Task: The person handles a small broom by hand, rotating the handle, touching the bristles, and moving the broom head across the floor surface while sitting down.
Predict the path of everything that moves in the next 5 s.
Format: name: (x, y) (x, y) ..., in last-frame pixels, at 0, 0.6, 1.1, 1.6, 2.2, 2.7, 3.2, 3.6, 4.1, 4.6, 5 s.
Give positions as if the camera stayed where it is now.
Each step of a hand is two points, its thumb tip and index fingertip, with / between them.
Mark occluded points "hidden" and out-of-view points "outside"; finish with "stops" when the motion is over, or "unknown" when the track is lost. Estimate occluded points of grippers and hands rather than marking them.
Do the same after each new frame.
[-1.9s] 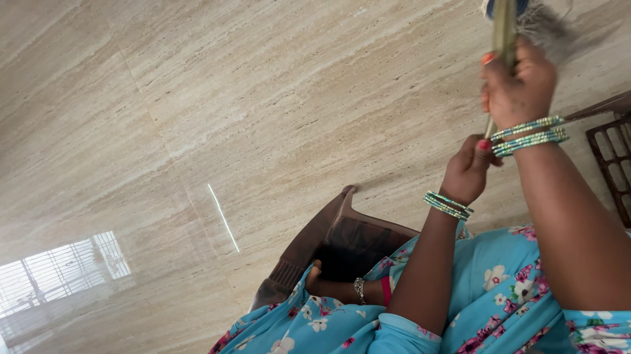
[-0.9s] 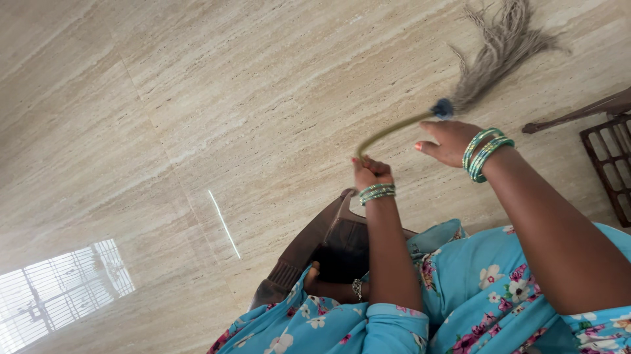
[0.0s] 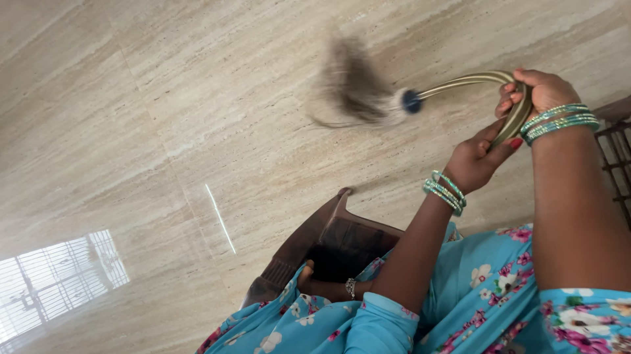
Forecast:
small string broom with olive handle and blue collar: (411, 101) (509, 57) (317, 114) (357, 124) (507, 57) (286, 129) (341, 119) (513, 28) (399, 102) (274, 131) (418, 85)
left hand: (512, 145)/(506, 120) (488, 155)/(485, 154) (410, 158)/(396, 144) (447, 156)/(439, 147) (462, 149)/(459, 140) (397, 143)/(398, 140) (442, 141)/(426, 130) (472, 134)/(465, 121) (426, 145)/(419, 147) (414, 135)/(405, 133) (412, 139)/(415, 125)
right hand: (521, 66)/(513, 71) (478, 83)/(485, 75) (344, 134)/(343, 134) (439, 99)/(439, 102) (444, 79)/(448, 83) (335, 142)/(325, 126) (432, 80)/(433, 79) (489, 40)/(550, 8) (358, 135)/(365, 133) (388, 77)/(379, 89) (542, 26)/(535, 38)

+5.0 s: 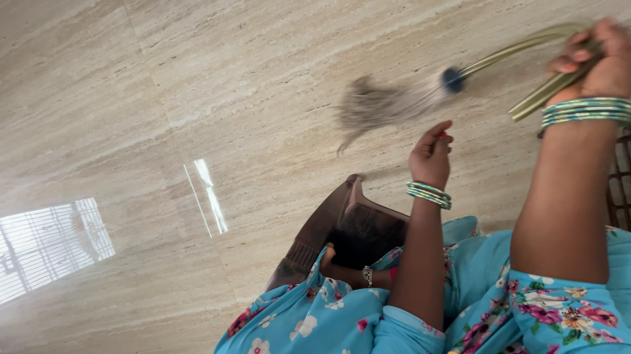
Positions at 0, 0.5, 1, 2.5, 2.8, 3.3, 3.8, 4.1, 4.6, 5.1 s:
small string broom with olive handle and blue collar: (453, 80) (513, 54) (296, 99) (319, 149) (337, 160) (600, 74) (420, 126) (294, 152) (407, 140) (484, 119)
left hand: (444, 137)/(448, 123) (412, 130)/(431, 128) (416, 124)/(421, 120) (351, 137)/(356, 130) (432, 127)/(435, 129) (576, 73)/(577, 73) (394, 134)/(394, 137) (388, 126)/(379, 128) (439, 111)/(441, 109) (406, 121)/(408, 120)
right hand: (600, 28)/(589, 40) (429, 91)/(444, 77) (407, 93)/(399, 79) (368, 144)/(356, 146) (438, 136)/(424, 138) (581, 100)/(567, 77) (395, 144)/(393, 162) (392, 137)/(381, 148) (438, 114)/(430, 110) (407, 129)/(399, 135)

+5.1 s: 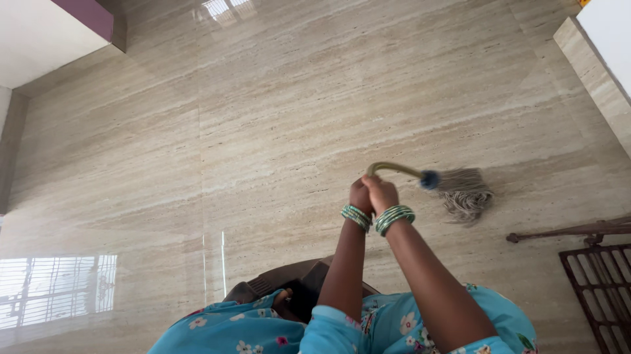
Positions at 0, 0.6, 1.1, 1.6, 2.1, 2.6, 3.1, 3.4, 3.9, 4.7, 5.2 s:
small string broom with olive handle and blue collar: (429, 180) (299, 194) (425, 189) (438, 181) (311, 161) (463, 146) (525, 147) (403, 178) (351, 143) (527, 93) (358, 173)
left hand: (375, 176)/(379, 177) (351, 184)/(346, 186) (441, 184)/(443, 185) (397, 193)/(401, 190) (386, 182)/(369, 168) (433, 192)/(432, 186) (406, 191)/(408, 191) (352, 175)/(341, 171) (352, 171)/(357, 160) (356, 171)/(360, 163) (342, 170)/(346, 161)
right hand: (365, 174)/(363, 180) (350, 180)/(345, 193) (434, 177)/(427, 175) (392, 188)/(388, 194) (387, 170)/(381, 180) (521, 139)/(521, 146) (448, 159)/(456, 164) (364, 201)/(369, 203) (485, 136)/(474, 133) (439, 137)/(439, 118) (366, 208)/(358, 204)

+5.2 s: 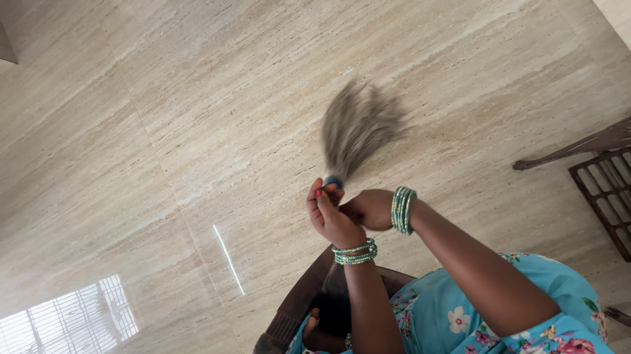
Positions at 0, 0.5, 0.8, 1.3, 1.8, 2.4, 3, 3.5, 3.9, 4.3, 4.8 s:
small string broom with olive handle and blue collar: (333, 183) (345, 112) (434, 121) (412, 160) (438, 205) (344, 212) (385, 136) (273, 184) (188, 198) (232, 232) (439, 165)
left hand: (315, 194)/(315, 182) (320, 196)/(321, 183) (352, 180)/(357, 167) (409, 194)/(409, 155) (446, 168)/(443, 159) (309, 213)/(308, 206) (289, 225)/(280, 220) (215, 233)/(223, 234) (86, 277)/(83, 278) (232, 174)/(230, 168) (310, 171)/(333, 195)
right hand: (355, 223)/(344, 219) (511, 73)/(491, 62) (457, 98)/(455, 95) (411, 171)/(399, 157) (500, 150)/(480, 151) (328, 257)/(342, 248) (360, 194)/(366, 187) (277, 256)/(268, 243) (307, 239)/(305, 223) (402, 189)/(401, 175) (455, 143)/(437, 149)

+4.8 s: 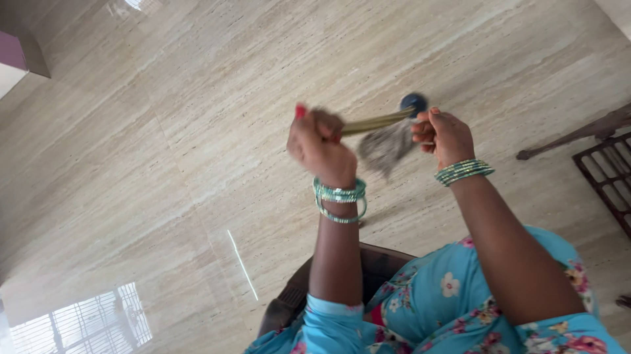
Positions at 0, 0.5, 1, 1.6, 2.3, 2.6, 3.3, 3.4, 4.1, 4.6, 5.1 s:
small string broom with olive handle and blue collar: (413, 105) (375, 162) (300, 184) (446, 102) (310, 178) (314, 186) (438, 107) (470, 85) (296, 187) (302, 208) (466, 107)
left hand: (303, 115)/(323, 138) (295, 133)/(296, 155) (359, 126)/(358, 155) (278, 119)/(316, 122) (281, 169)/(299, 183) (339, 166)/(348, 182) (391, 160)/(400, 171) (427, 172)/(422, 154) (297, 187)/(301, 185) (368, 180)/(370, 183) (367, 159)/(381, 156)
right hand: (438, 106)/(423, 116) (444, 104)/(439, 103) (446, 99)/(440, 101) (474, 93)/(463, 99) (431, 112)/(425, 115) (429, 113)/(422, 121) (442, 122)/(439, 118) (454, 120)/(460, 108) (399, 143)/(409, 133) (406, 141)/(411, 133) (483, 94)/(477, 97)

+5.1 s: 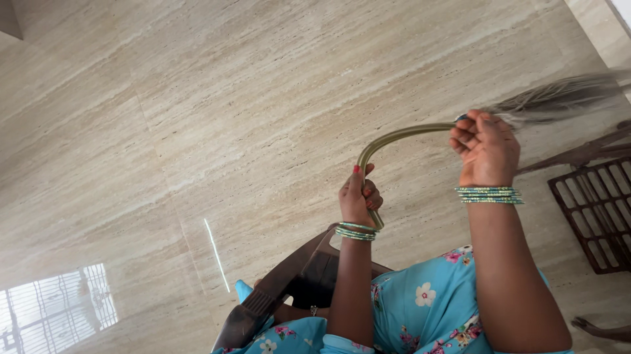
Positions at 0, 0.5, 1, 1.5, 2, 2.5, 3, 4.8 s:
small string broom with olive handle and blue collar: (463, 123) (266, 191) (353, 172) (433, 137) (245, 180) (348, 168) (477, 129) (247, 199)
left hand: (356, 169)/(371, 166) (320, 169)/(325, 177) (440, 190)/(433, 188) (326, 171)/(338, 158) (244, 186)/(249, 185) (422, 183)/(423, 185) (386, 181)/(393, 171) (206, 240)/(206, 244)
right hand: (483, 113)/(476, 114) (464, 115)/(458, 116) (474, 107)/(468, 108) (508, 101)/(498, 102) (490, 102)/(484, 102) (492, 101)/(487, 101) (533, 100)/(522, 97) unknown

